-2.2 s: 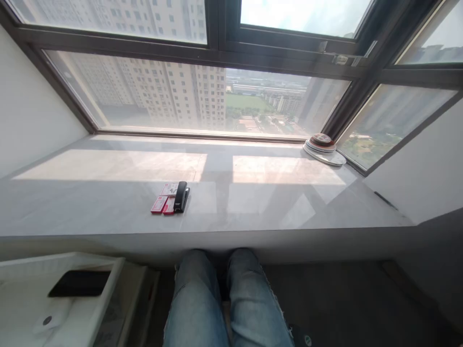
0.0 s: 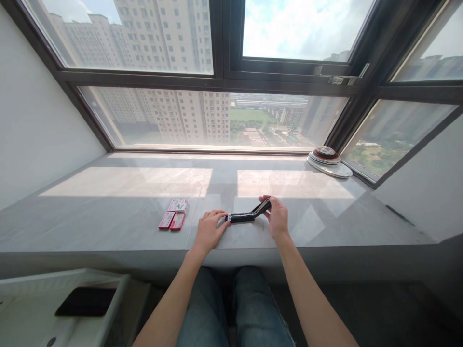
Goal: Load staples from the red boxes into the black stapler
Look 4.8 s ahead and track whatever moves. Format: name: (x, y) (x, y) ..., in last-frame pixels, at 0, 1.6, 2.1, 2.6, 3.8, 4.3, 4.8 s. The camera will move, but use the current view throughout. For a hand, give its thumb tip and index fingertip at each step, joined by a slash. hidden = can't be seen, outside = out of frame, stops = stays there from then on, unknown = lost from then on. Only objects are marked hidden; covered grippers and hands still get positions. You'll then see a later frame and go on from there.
red staple box: (177, 221) (177, 221) (177, 221) (202, 231) (241, 231) stops
right hand: (270, 198)/(264, 198) (279, 210)/(274, 210) (271, 213)/(270, 216) (254, 221)/(253, 228) (249, 225)/(247, 225) (250, 235)/(250, 228) (237, 220)/(234, 219)

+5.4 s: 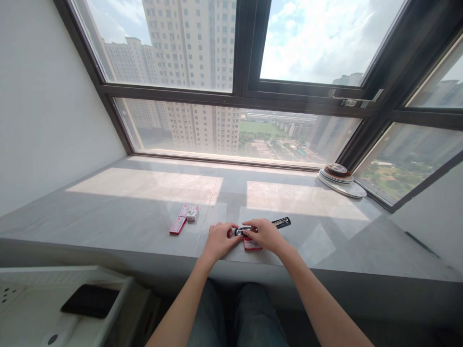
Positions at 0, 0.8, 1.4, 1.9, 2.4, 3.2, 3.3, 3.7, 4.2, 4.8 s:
red staple box: (252, 245) (252, 245) (255, 245) (241, 239) (250, 247) stops
red staple box: (178, 225) (178, 225) (178, 225) (178, 225) (182, 222) (246, 239) stops
red staple box: (184, 211) (184, 211) (184, 211) (184, 211) (184, 211) (184, 211) (184, 211) (185, 213) (220, 236) (247, 236)
left hand: (242, 237)/(239, 230) (243, 237)/(239, 230) (243, 243)/(257, 239) (236, 248)/(239, 224) (200, 224)/(190, 218) (252, 253)/(250, 231) (254, 254)/(253, 229) (183, 215)/(187, 206) (222, 244)/(220, 226) (202, 211)/(197, 207)
right hand: (247, 231)/(245, 227) (264, 226)/(264, 222) (263, 229)/(266, 227) (263, 233)/(260, 229) (266, 227)/(262, 227) (261, 231)/(258, 233) (261, 231)/(258, 235) (262, 231)/(259, 232) (262, 231)/(258, 234) (255, 246)/(259, 233)

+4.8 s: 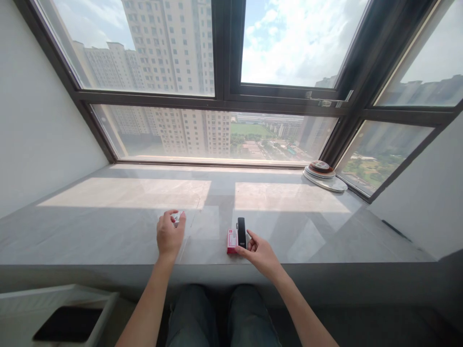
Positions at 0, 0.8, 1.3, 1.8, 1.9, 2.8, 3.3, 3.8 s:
black stapler: (242, 233) (243, 231) (298, 220) (303, 222) stops
red staple box: (231, 251) (235, 249) (295, 235) stops
red staple box: (231, 247) (235, 245) (295, 232) stops
red staple box: (232, 238) (236, 237) (294, 225) stops
small white patterned box: (176, 219) (233, 223) (286, 214) stops
left hand: (186, 216)/(181, 213) (233, 223)/(233, 224) (289, 213)/(282, 214) (276, 214)/(268, 207) (265, 214)/(260, 207) (231, 224)/(235, 218) (226, 224)/(230, 218) (235, 236)/(234, 222)
right hand: (239, 247)/(245, 233) (240, 252)/(241, 239) (297, 237)/(295, 231) (310, 238)/(314, 228) (313, 237)/(320, 237) (242, 234)/(245, 221) stops

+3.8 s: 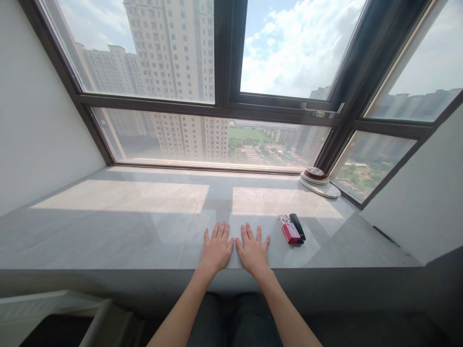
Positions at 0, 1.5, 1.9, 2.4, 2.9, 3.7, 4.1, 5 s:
black stapler: (298, 228) (238, 229) (249, 236) (249, 236) (249, 235) (250, 235) (234, 229) (247, 230)
red staple box: (292, 239) (215, 238) (207, 242) (211, 237) (211, 237) (225, 241) (228, 248) (230, 246)
red staple box: (291, 235) (215, 235) (207, 238) (203, 225) stops
red staple box: (292, 230) (214, 231) (207, 234) (201, 222) (188, 240) stops
left hand: (233, 240)/(232, 226) (221, 235)/(214, 221) (213, 238)/(205, 228) (207, 222)/(203, 218) (194, 238)/(187, 235) (234, 240)/(227, 222) (235, 254)/(235, 236) (228, 252)/(228, 243)
right hand: (239, 240)/(242, 226) (239, 225)/(236, 233) (251, 232)/(248, 236) (251, 232)/(248, 238) (251, 232)/(249, 238) (252, 231)/(253, 225) (233, 231)/(232, 224) (240, 243)/(243, 250)

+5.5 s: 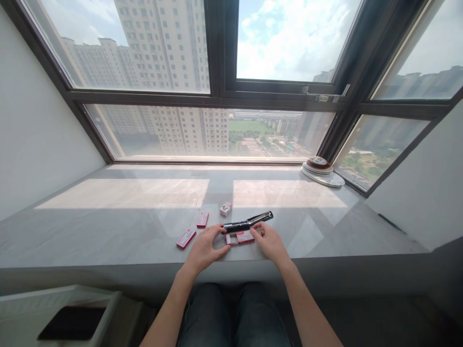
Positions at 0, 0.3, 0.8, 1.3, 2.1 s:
black stapler: (247, 224) (247, 224) (247, 224) (247, 224) (231, 221)
red staple box: (241, 238) (232, 239) (229, 239) (239, 238) (238, 237)
left hand: (227, 245)/(228, 233) (228, 244)/(229, 235) (227, 244)/(228, 236) (229, 237)/(227, 244) (239, 235)/(232, 232)
right hand: (252, 230)/(252, 231) (232, 226)/(232, 226) (230, 237)/(229, 236) (249, 235)/(251, 242) (230, 224)/(232, 217)

